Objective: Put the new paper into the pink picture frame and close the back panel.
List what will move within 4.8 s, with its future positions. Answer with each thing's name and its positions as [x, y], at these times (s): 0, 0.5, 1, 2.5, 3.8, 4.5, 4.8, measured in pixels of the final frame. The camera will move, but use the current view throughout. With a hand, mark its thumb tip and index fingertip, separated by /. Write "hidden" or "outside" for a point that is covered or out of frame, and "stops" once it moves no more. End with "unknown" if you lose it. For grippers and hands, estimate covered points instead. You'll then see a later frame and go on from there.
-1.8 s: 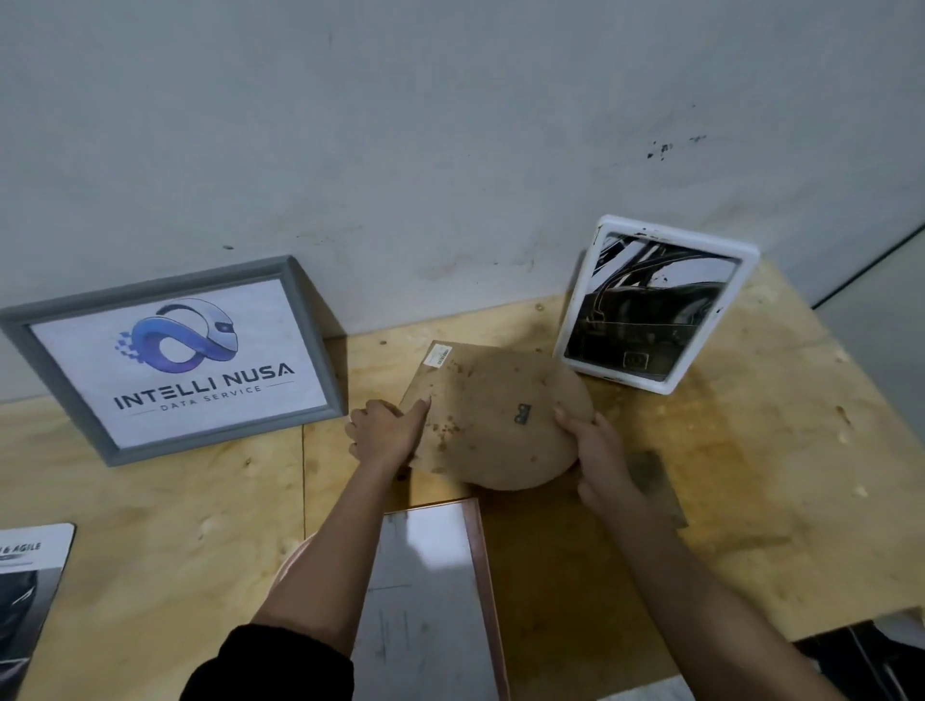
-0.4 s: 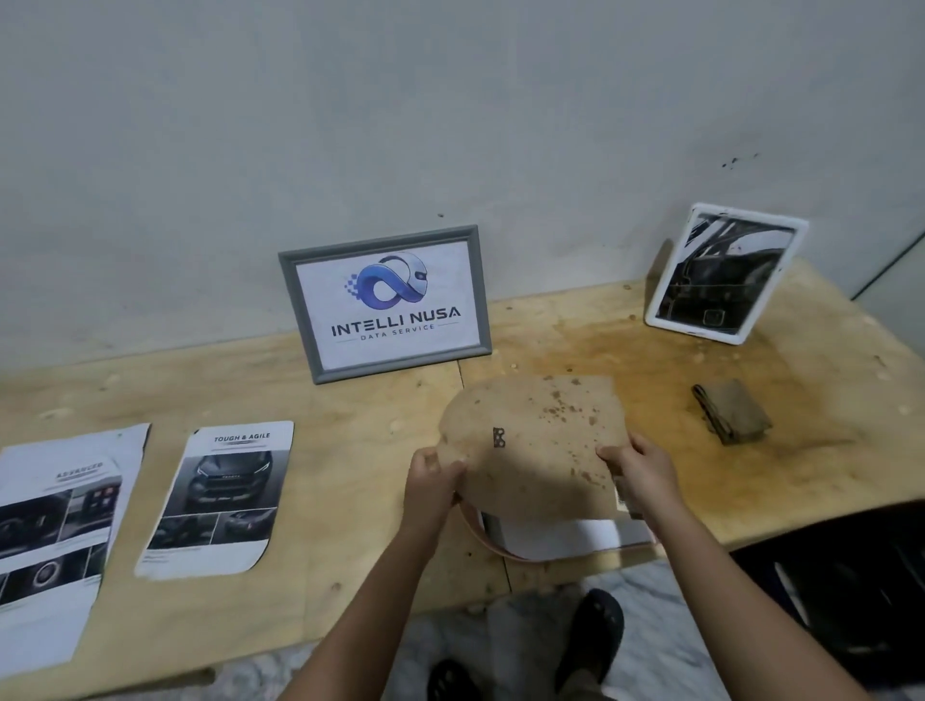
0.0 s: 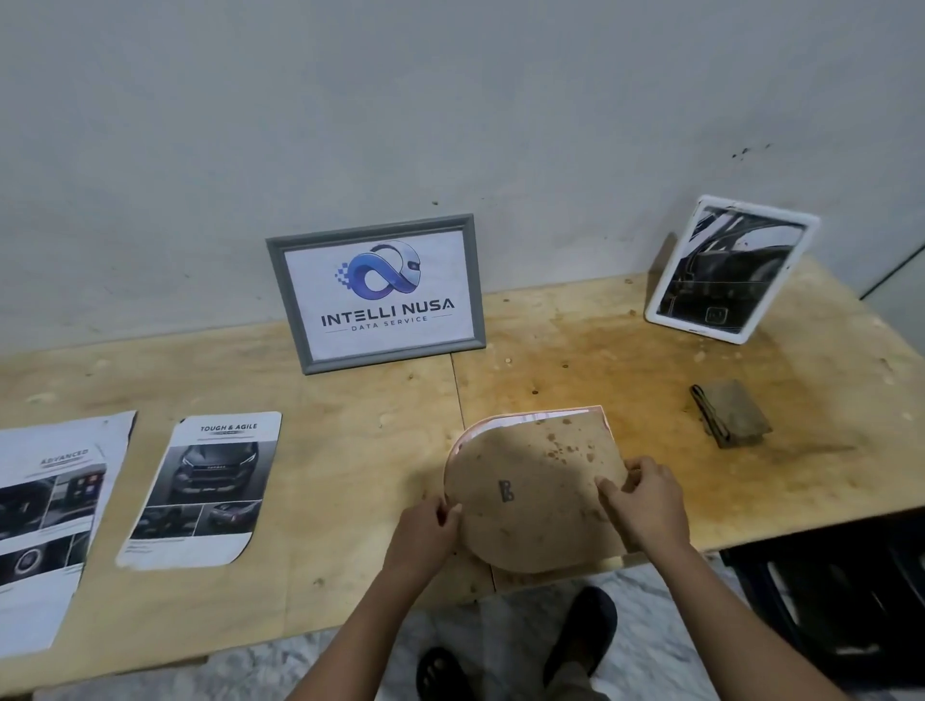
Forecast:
brown arched backing board: [539, 491] [537, 481] [545, 467] [551, 461] [543, 463] [551, 467] [548, 474]
left hand: [458, 502]/[447, 529] [473, 486]/[452, 492] [485, 476]/[456, 482] [571, 501]/[540, 443] [541, 493]/[519, 423] [530, 473]/[512, 420] [459, 458]/[462, 443]
right hand: [598, 478]/[623, 472] [598, 469]/[625, 475] [604, 480]/[623, 463] [622, 486]/[638, 492] [571, 485]/[583, 408] [572, 465]/[591, 422] [611, 468]/[620, 455]

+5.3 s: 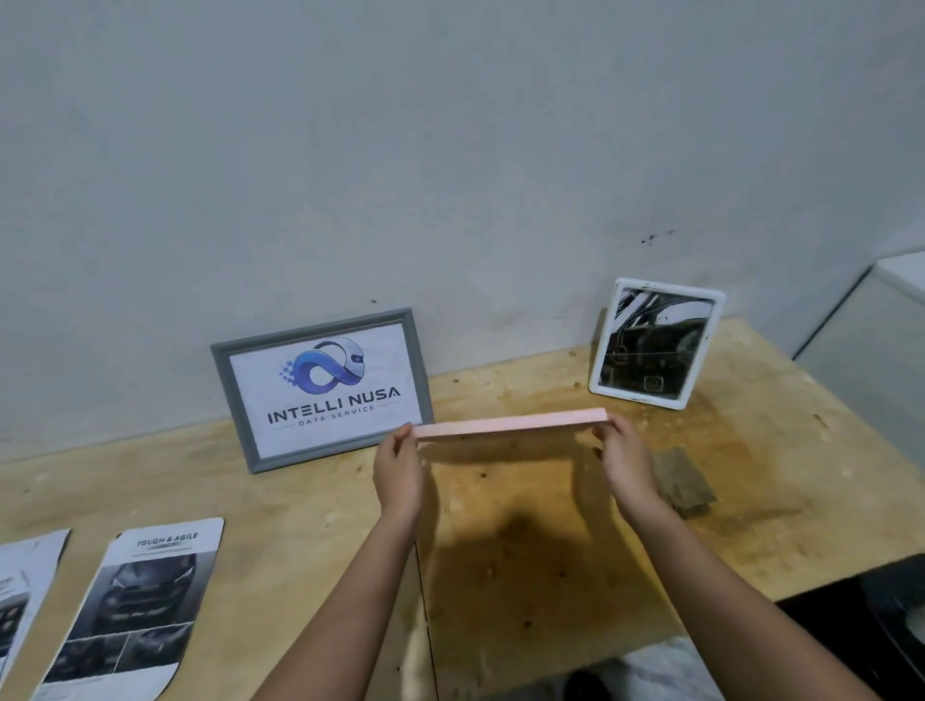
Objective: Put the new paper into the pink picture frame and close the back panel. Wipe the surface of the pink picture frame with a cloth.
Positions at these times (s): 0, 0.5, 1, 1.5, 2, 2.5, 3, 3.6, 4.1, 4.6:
pink arched picture frame: [510, 425] [531, 475] [528, 495] [534, 498] [527, 490] [518, 486] [517, 483] [517, 485] [522, 491] [535, 493]
brown cloth: [682, 481] [682, 481] [675, 481] [629, 448] [571, 433] [551, 446] [510, 449] [491, 477] [535, 440] [474, 491]
left hand: [411, 432]/[418, 424] [440, 506]/[436, 491] [451, 525]/[437, 520] [442, 526]/[440, 517] [447, 481]/[449, 484] [444, 477]/[440, 481] [443, 478]/[440, 483] [437, 495]/[440, 500] [438, 506]/[447, 496] [442, 542]/[451, 543]
right hand: [599, 416]/[586, 411] [604, 489]/[594, 464] [679, 470]/[709, 462] [629, 427]/[637, 419] [560, 430]/[564, 429] [510, 447]/[530, 440] [474, 452]/[482, 436] [501, 434]/[492, 453] [499, 442]/[498, 433] [456, 500]/[455, 514]

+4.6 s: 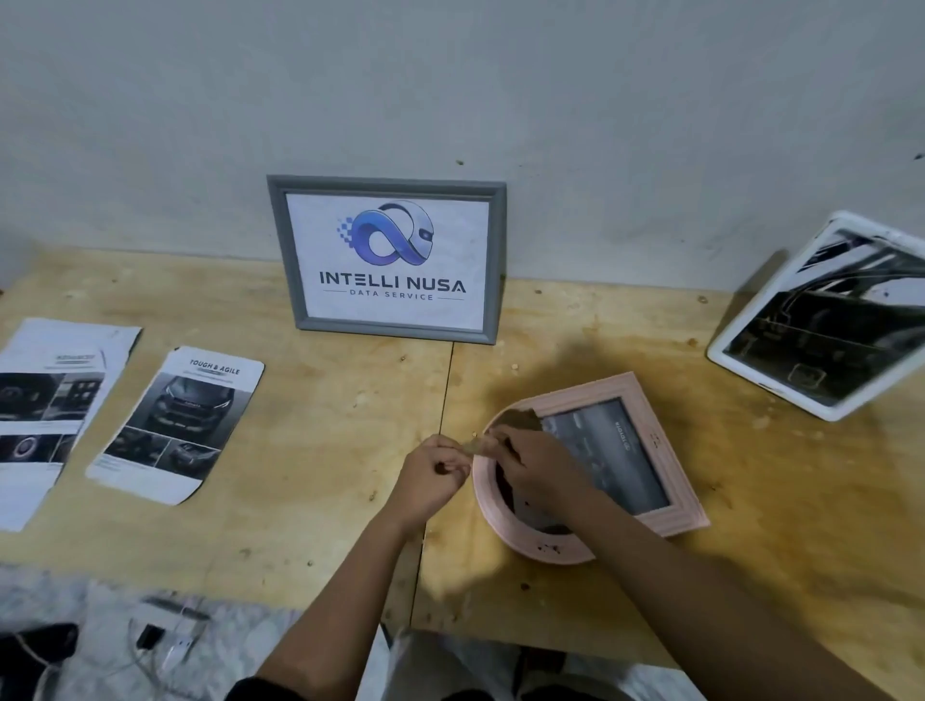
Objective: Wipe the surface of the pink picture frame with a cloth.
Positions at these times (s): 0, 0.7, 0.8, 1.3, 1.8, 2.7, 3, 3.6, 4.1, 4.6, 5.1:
pink arched picture frame: [584, 467] [586, 471] [584, 472] [587, 470] [589, 489] stops
brown cloth: [513, 432] [570, 428] [561, 442] [545, 520] [531, 505] [583, 523] [547, 458] [537, 477] [576, 517] [570, 521] [672, 530]
left hand: [462, 470]/[471, 475] [501, 425]/[500, 425] [500, 426]/[501, 428] [502, 423]/[505, 424] [485, 457]/[483, 448] [480, 489]/[476, 473] [483, 474]/[482, 489] [484, 475]/[478, 481] [480, 474]/[476, 480] [477, 474]/[478, 486] [472, 474]/[480, 485]
right hand: [488, 438]/[484, 449] [529, 438]/[521, 409] [517, 458]/[504, 425] [517, 562]/[501, 541] [506, 550]/[486, 518] [563, 546]/[556, 540] [544, 448]/[544, 456] [516, 530]/[490, 514] [564, 582]/[544, 580] [564, 549]/[543, 549] [668, 585]/[659, 584]

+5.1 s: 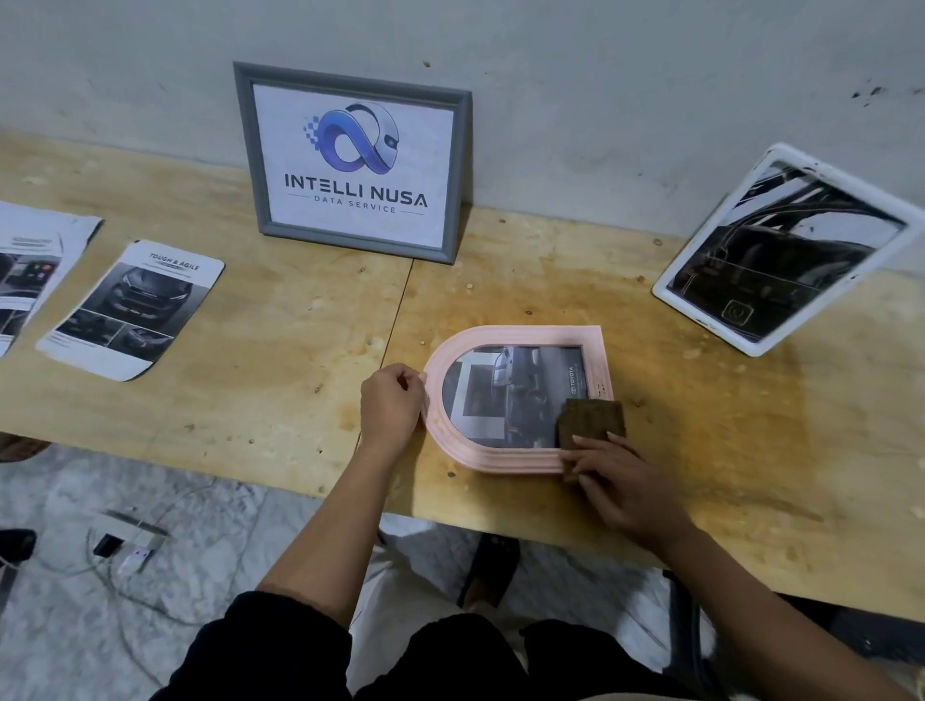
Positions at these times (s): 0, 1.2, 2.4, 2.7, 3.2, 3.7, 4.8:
pink arched picture frame: [520, 397] [524, 386] [550, 405] [539, 402] [549, 412] [542, 404] [533, 405]
brown cloth: [590, 429] [571, 330] [668, 392] [640, 415] [597, 337] [624, 389] [626, 448]
left hand: [415, 374]/[422, 385] [443, 373]/[429, 344] [488, 362]/[483, 337] [488, 361]/[493, 333] [486, 362]/[491, 328] [477, 372]/[482, 330] [470, 404]/[452, 387]
right hand: [578, 475]/[572, 476] [573, 335]/[570, 324] [664, 382]/[668, 386] [606, 389]/[640, 374] [543, 312]/[567, 298] [598, 387]/[596, 368] [599, 440]/[599, 420]

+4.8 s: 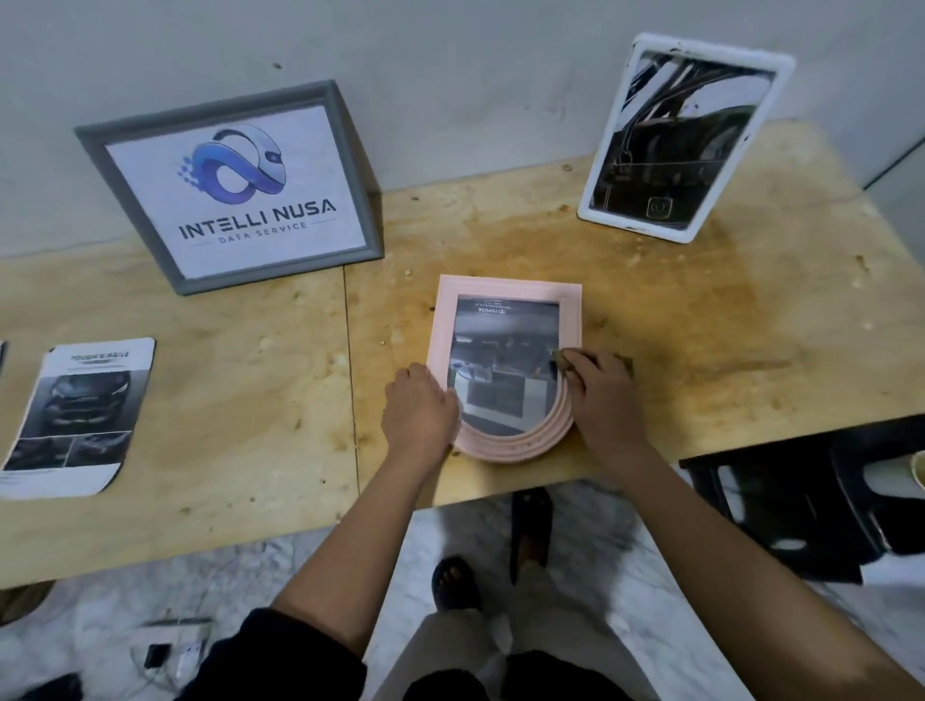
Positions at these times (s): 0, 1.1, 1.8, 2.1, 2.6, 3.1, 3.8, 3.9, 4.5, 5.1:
pink arched picture frame: [504, 364] [501, 368] [502, 365] [501, 367] [486, 360] [478, 358] [482, 367] [483, 374] [490, 391] [490, 390]
brown cloth: [601, 370] [531, 438] [474, 438] [453, 462] [580, 363] [539, 293] [462, 368] [467, 385] [472, 336] [479, 324]
left hand: [446, 385]/[424, 376] [447, 394]/[427, 378] [450, 395]/[430, 384] [447, 397]/[425, 399] [418, 345]/[406, 341] [396, 393]/[386, 378] [389, 396]/[377, 376] [386, 387]/[374, 371] [391, 400]/[378, 385] [390, 404]/[376, 383]
right hand: [575, 372]/[569, 355] [524, 464]/[527, 439] [461, 472]/[458, 457] [439, 444]/[433, 432] [613, 337]/[585, 333] [531, 280]/[531, 271] [456, 401]/[431, 409] [465, 419]/[446, 431] [463, 314]/[459, 316] [454, 303]/[467, 292]

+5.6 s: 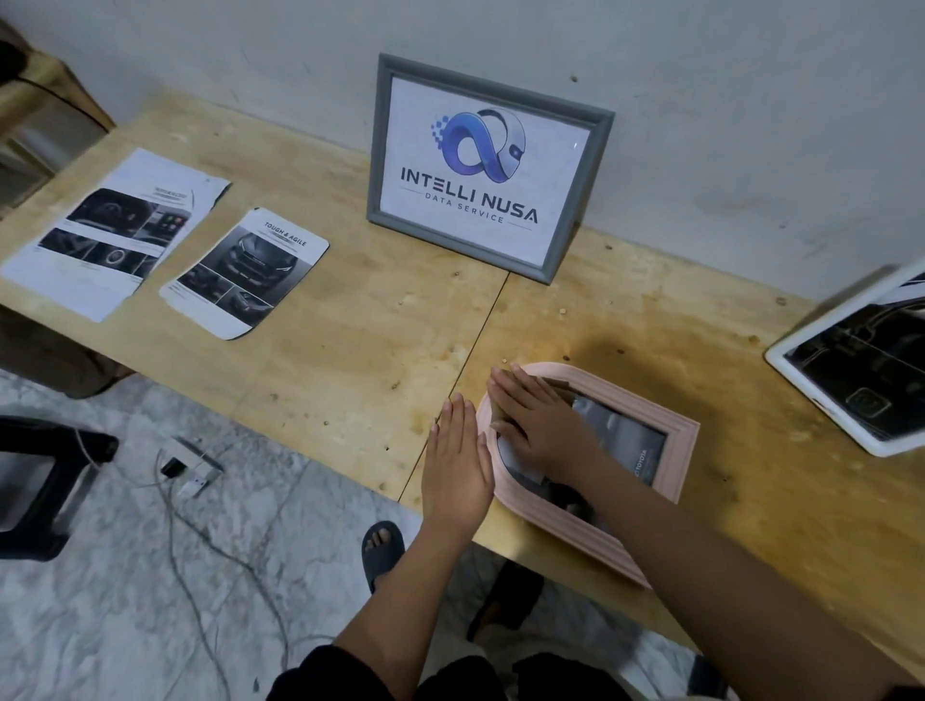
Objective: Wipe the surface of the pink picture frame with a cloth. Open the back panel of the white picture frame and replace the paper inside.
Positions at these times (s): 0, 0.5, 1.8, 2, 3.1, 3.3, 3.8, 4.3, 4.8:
pink arched picture frame: [585, 465] [576, 464] [579, 467] [580, 469] [677, 239] [675, 233] [683, 212] stops
brown cloth: [532, 397] [609, 397] [770, 509] stops
white picture frame: [874, 361] [874, 361] [874, 361] [874, 361] [874, 361] [874, 361] [874, 361] [874, 361] [921, 359]
left hand: [478, 437]/[461, 397] [476, 440]/[461, 398] [507, 414]/[506, 386] [508, 417]/[504, 387] [697, 115]/[738, 93] [691, 113]/[730, 94] [687, 125]/[729, 86] outside outside
right hand: [495, 417]/[492, 390] [606, 413]/[602, 380] [683, 488]/[701, 471] [673, 480]/[706, 473] [656, 299]/[657, 311] [658, 291]/[660, 315] [713, 313]/[725, 320] outside outside

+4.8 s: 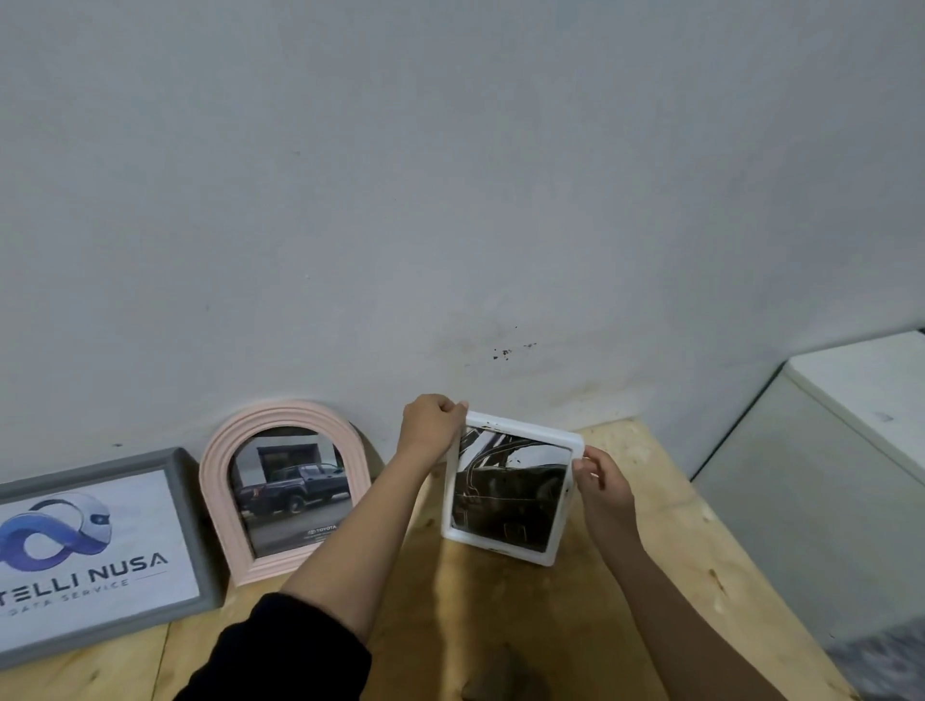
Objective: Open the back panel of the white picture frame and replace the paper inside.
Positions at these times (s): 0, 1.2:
white picture frame: [510, 487] outside
left hand: [461, 402]/[453, 428] [164, 680]/[188, 663]
right hand: [579, 461]/[572, 449] outside

